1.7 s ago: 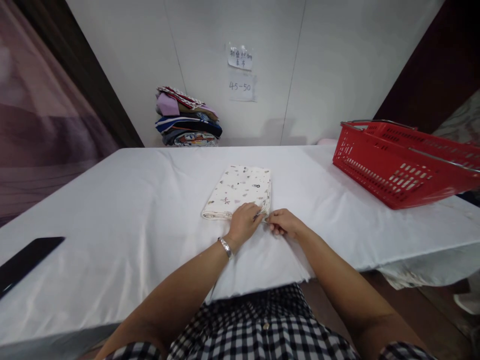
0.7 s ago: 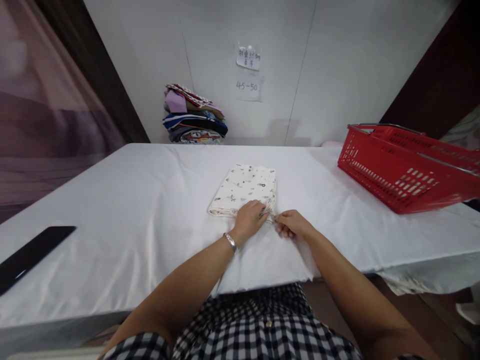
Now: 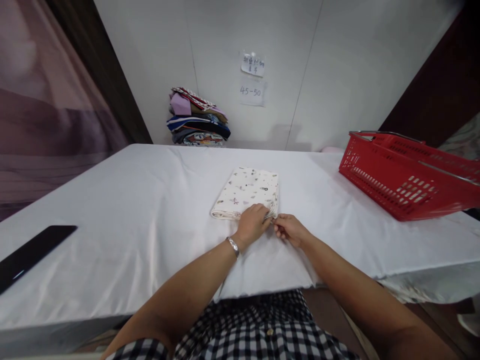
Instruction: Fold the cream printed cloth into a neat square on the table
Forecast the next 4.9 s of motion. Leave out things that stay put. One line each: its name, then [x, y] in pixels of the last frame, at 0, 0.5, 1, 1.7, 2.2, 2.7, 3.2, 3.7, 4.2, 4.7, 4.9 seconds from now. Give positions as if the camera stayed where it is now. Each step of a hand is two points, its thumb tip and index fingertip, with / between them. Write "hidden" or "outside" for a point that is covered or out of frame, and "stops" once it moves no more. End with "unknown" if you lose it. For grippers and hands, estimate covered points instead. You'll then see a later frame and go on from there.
cream printed cloth: [249, 192] [248, 193] [250, 194] [250, 195] [249, 197] [251, 197] [245, 196] [244, 200] stops
left hand: [269, 218]/[268, 218] [269, 221]/[270, 220] [253, 217]/[256, 215] [218, 215]/[221, 203] [210, 213]/[217, 204] [231, 211]/[237, 198] [260, 234]/[264, 215] [261, 237]/[263, 215] stops
right hand: [271, 221]/[276, 223] [277, 215]/[273, 217] [272, 216]/[280, 205] [273, 216]/[278, 205] [269, 220]/[274, 206] [267, 219]/[276, 207] [277, 211]/[274, 201] [259, 193]/[262, 185] [227, 185]/[230, 176] [231, 180]/[233, 173] [234, 177]/[236, 171]

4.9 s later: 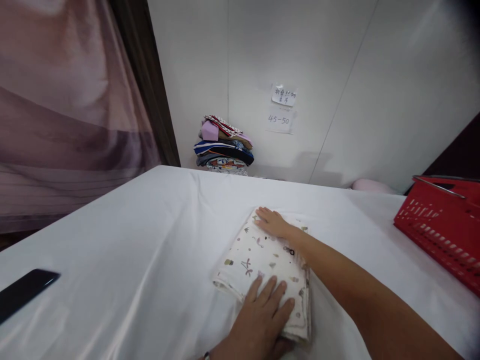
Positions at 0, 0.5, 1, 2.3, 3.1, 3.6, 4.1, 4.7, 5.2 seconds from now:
cream printed cloth: [267, 264] [274, 258] [296, 261] [306, 272] [304, 272] [300, 269] [297, 263] stops
left hand: [290, 348]/[296, 303] [273, 319]/[291, 305] [239, 280]/[260, 268] [262, 299]/[266, 296] [257, 303]/[259, 299] [255, 291]/[250, 303] [254, 267]/[245, 274] [254, 267]/[247, 272] [253, 268]/[249, 271]
right hand: [256, 221]/[258, 209] [303, 230]/[307, 234] [347, 280]/[345, 275] [316, 301]/[304, 292] [317, 304]/[304, 292] [336, 289]/[326, 285] [334, 287]/[327, 287] [341, 283]/[334, 280] [338, 283]/[330, 278]

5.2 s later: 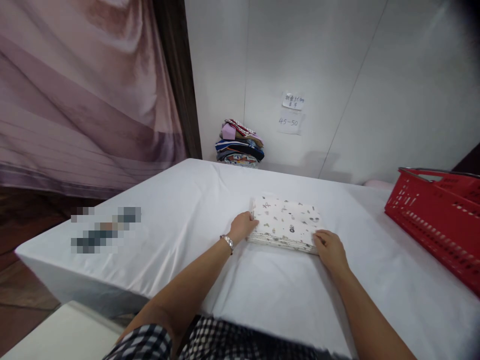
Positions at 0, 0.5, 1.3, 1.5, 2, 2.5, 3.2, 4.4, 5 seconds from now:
left hand: [255, 222]/[252, 224] [258, 219]/[252, 221] [257, 220]/[253, 219] [256, 220]/[253, 218] [254, 219]/[251, 219] [256, 217]/[254, 215] [253, 217]/[251, 217] [271, 240]/[270, 225] [268, 243]/[273, 230]
right hand: [315, 236]/[312, 237] [316, 237]/[313, 235] [316, 236]/[315, 232] [317, 237]/[315, 232] [316, 237]/[314, 233] [316, 237]/[314, 233] [316, 237]/[314, 233] [309, 249]/[306, 237] [278, 209]/[279, 200]

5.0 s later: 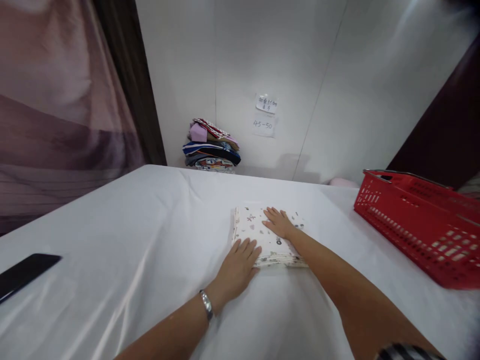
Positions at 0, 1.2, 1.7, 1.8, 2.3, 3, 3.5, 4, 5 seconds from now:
cream printed cloth: [270, 233] [274, 236] [275, 245] [275, 245] [274, 249] [275, 243] stops
left hand: [256, 268]/[261, 250] [249, 258]/[257, 246] [228, 249]/[244, 236] [230, 252]/[246, 239] [234, 247]/[242, 242] [241, 244]/[250, 243] [240, 246]/[250, 243] [240, 244]/[249, 244] [261, 262]/[262, 258]
right hand: [263, 222]/[263, 211] [283, 214]/[283, 212] [305, 235]/[308, 237] [306, 240]/[306, 236] [285, 288]/[281, 279] [283, 280]/[281, 286] [280, 288]/[278, 283] [283, 285]/[277, 280] [275, 305]/[268, 280]

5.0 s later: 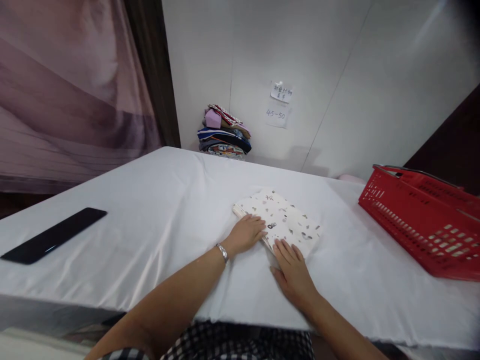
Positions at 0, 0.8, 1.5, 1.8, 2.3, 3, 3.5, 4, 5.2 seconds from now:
left hand: [266, 232]/[267, 231] [242, 206]/[238, 206] [236, 205]/[236, 207] [242, 201]/[238, 206] [237, 206]/[236, 208] [246, 207]/[252, 200] [267, 238]/[267, 223] [250, 220]/[253, 219] [261, 222]/[262, 215]
right hand: [275, 267]/[270, 247] [276, 267]/[271, 247] [277, 266]/[271, 247] [278, 265]/[270, 247] [279, 265]/[273, 248] [279, 269]/[270, 251] [281, 270]/[270, 251] [262, 252]/[259, 231] [281, 226]/[280, 214]

